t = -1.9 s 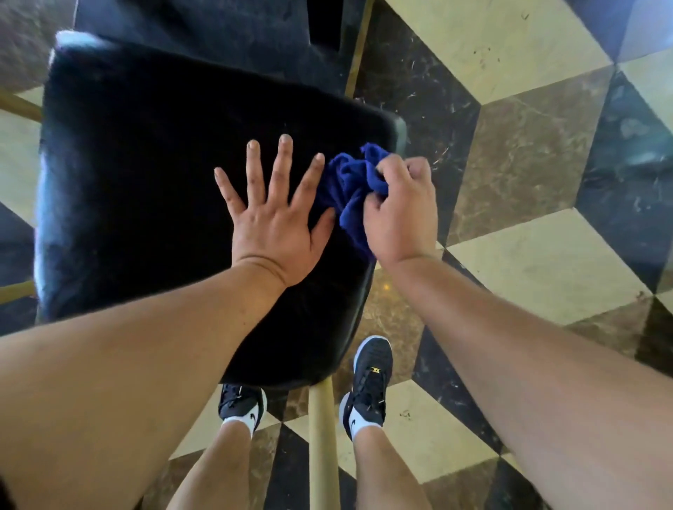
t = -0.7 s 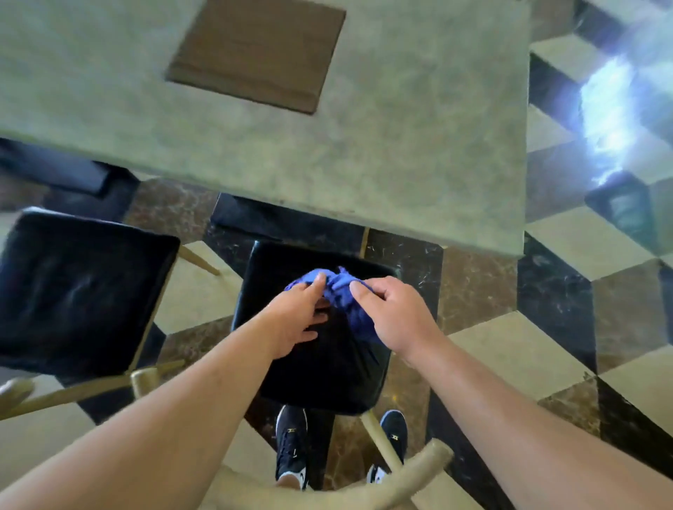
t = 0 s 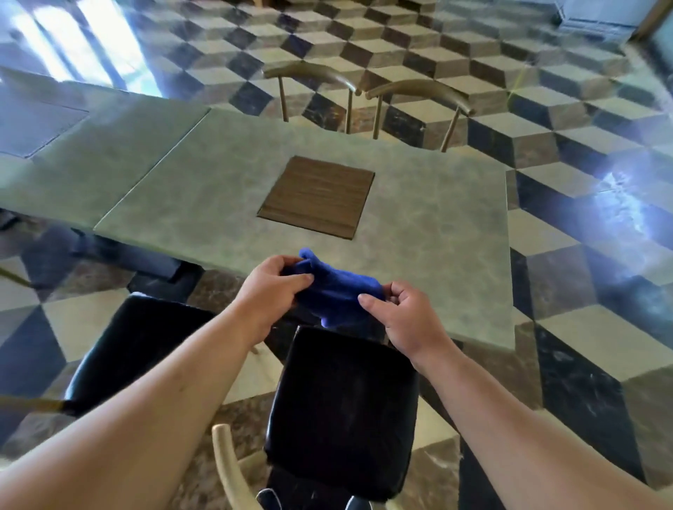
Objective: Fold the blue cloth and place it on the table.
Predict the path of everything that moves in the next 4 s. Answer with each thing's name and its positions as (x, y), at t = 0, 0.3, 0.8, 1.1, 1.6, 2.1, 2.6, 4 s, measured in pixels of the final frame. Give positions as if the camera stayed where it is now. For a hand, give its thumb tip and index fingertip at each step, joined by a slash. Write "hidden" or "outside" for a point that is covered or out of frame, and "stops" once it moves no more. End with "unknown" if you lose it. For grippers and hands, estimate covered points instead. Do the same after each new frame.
blue cloth: (336, 292) (301, 255) (185, 274) (229, 224) (217, 260) (227, 251) (233, 248) (338, 280)
left hand: (314, 277)/(309, 266) (259, 222)/(262, 212) (219, 198)/(222, 181) (200, 193)/(210, 152) (190, 204)/(226, 241) (205, 230)/(193, 195) (206, 229)/(200, 225) (329, 237)/(323, 210)
right hand: (361, 296)/(367, 301) (325, 251)/(340, 263) (187, 237)/(221, 221) (244, 226)/(230, 210) (235, 204)/(229, 195) (264, 231)/(273, 202) (268, 225)/(266, 228) (328, 233)/(343, 208)

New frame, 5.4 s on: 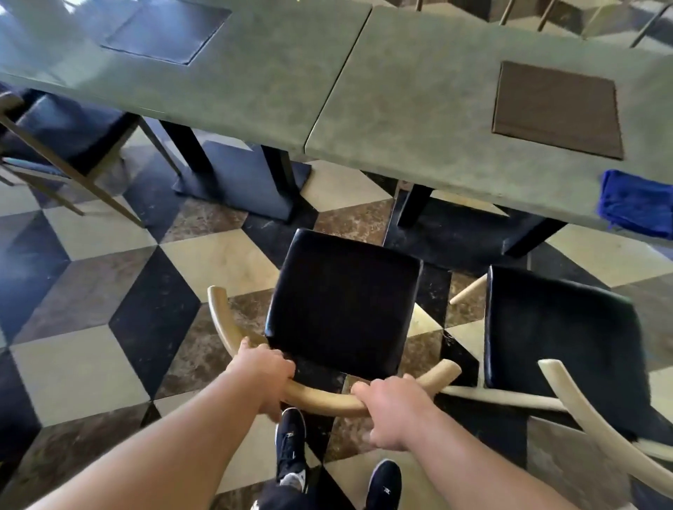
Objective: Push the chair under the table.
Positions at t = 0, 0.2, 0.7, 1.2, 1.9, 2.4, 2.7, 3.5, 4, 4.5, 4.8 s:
wooden chair with black seat: (566, 342) (566, 342) (566, 342) (566, 342) (566, 342) (566, 342) (566, 342) (511, 286) (497, 271) (489, 273) (490, 271)
wooden chair with black seat: (344, 303) (339, 298) (336, 218) (340, 210) (347, 217) stops
left hand: (285, 419)/(286, 378) (268, 383)/(282, 378) (272, 249)/(283, 249) (293, 207)/(302, 207) (370, 244)/(377, 190) (588, 375)/(595, 300) outside (558, 341)/(566, 336) (511, 265)/(524, 269) (508, 272)/(516, 268) (450, 232)/(452, 196)
right hand: (364, 436)/(365, 405) (377, 416)/(371, 402) (375, 272)/(365, 266) (377, 212)/(371, 209) (394, 251)/(414, 188) (609, 399)/(642, 322) outside (663, 363)/(668, 362) (612, 304)/(618, 297) (591, 299)/(592, 295) (558, 291)/(553, 272)

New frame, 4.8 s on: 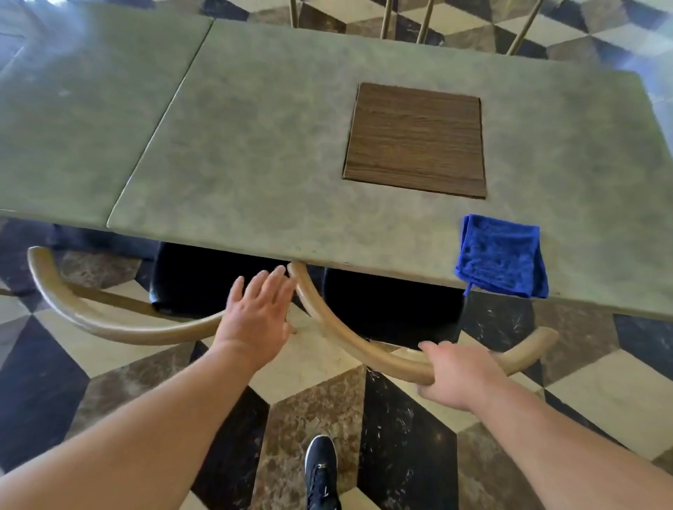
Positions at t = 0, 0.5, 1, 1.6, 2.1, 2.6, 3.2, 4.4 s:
wooden chair with black seat: (391, 312) (395, 312) (393, 311) (492, 153) stops
wooden chair with black seat: (205, 282) (219, 281) (215, 280) (185, 264) stops
left hand: (289, 321)/(289, 274) (235, 323)/(241, 305) (252, 327)/(240, 301) (421, 314)/(384, 253) outside outside outside outside
right hand: (413, 384)/(417, 349) (333, 344)/(336, 314) (330, 359)/(337, 316) (466, 339)/(484, 270) outside outside outside outside

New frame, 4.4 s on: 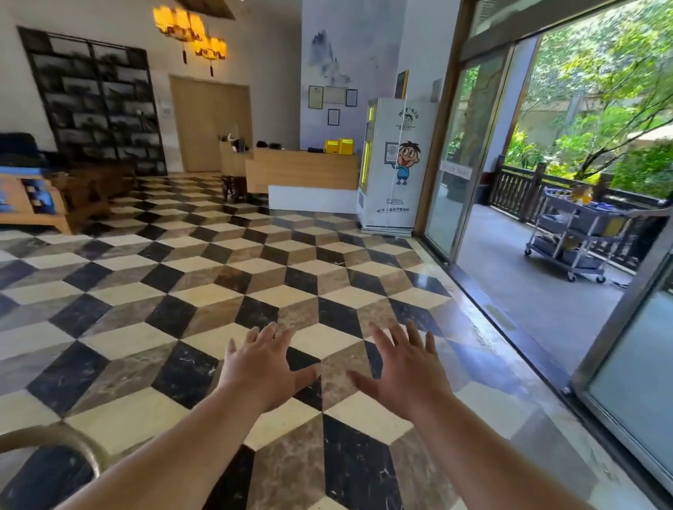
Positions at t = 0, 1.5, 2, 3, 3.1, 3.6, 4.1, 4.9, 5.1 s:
wooden chair with black seat: (53, 442) (53, 442) (53, 442) (53, 442) (53, 442) outside outside outside outside
left hand: (325, 361)/(292, 323) (75, 247)/(32, 248) outside (18, 446)/(12, 495) (33, 446)/(33, 492) (73, 422)/(74, 440) (75, 427)/(79, 438) (73, 433)/(76, 443) (71, 433)/(74, 441)
right hand: (347, 367)/(370, 317) (91, 236)/(80, 220) outside (0, 430)/outside (13, 436)/outside (28, 424)/(17, 465) (20, 430)/(13, 440) (21, 431)/(4, 438) (22, 431)/(7, 439)

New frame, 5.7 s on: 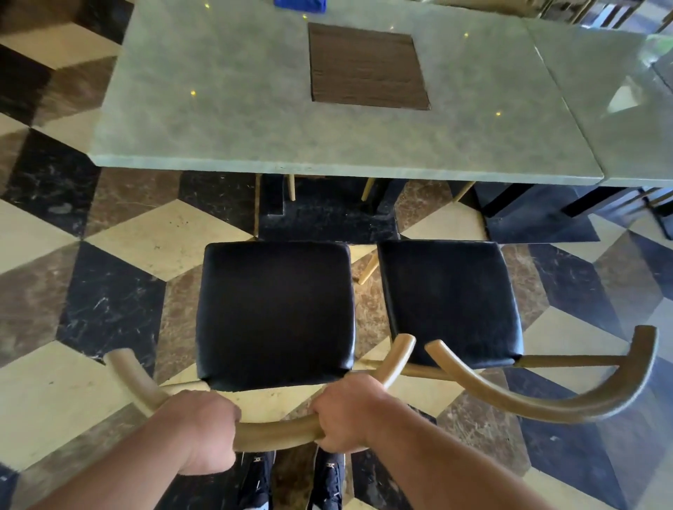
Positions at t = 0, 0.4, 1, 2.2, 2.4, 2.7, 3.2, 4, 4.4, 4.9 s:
wooden chair with black seat: (276, 313) (260, 249) (250, 192) (477, 250) stops
wooden chair with black seat: (450, 302) (450, 302) (450, 302) (450, 302) (442, 301) (441, 301) (439, 300) (417, 231) (419, 235) (416, 238)
left hand: (222, 446)/(232, 437) (213, 351)/(219, 348) (220, 252)/(222, 254) (600, 441)/(542, 358) (555, 435)/(537, 398) (533, 415)/(526, 399) (522, 410)/(524, 403) (459, 250)/(467, 249) (474, 246)/(477, 245) (362, 230)/(372, 183)
right hand: (317, 433)/(331, 421) (306, 343)/(315, 335) (293, 247)/(301, 243) (599, 432)/(567, 349) (604, 436)/(568, 372) (622, 395)/(613, 390) (614, 389)/(605, 386) (542, 250)/(537, 248) (546, 244)/(541, 241) (505, 268)/(489, 255)

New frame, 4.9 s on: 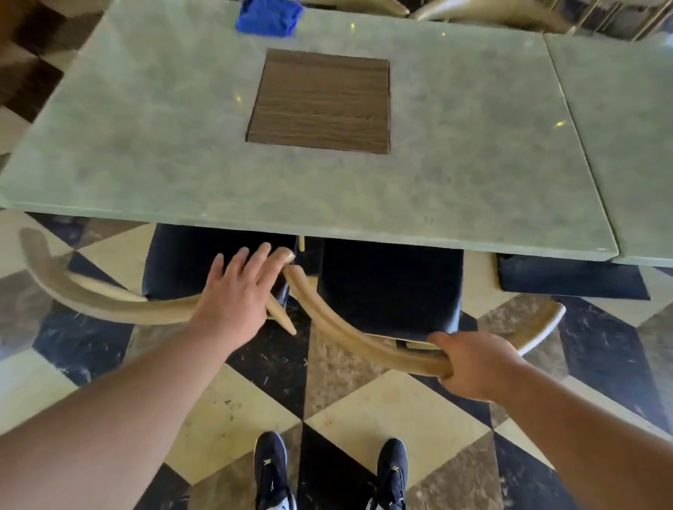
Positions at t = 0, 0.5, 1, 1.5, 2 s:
wooden chair with black seat: (200, 265) (213, 270) stops
left hand: (265, 305)/(280, 251) (261, 297)/(250, 286) stops
right hand: (442, 374)/(430, 349) (348, 315)/(347, 298) (341, 327)/(338, 303) (347, 322)/(345, 304) (342, 323)/(344, 305)

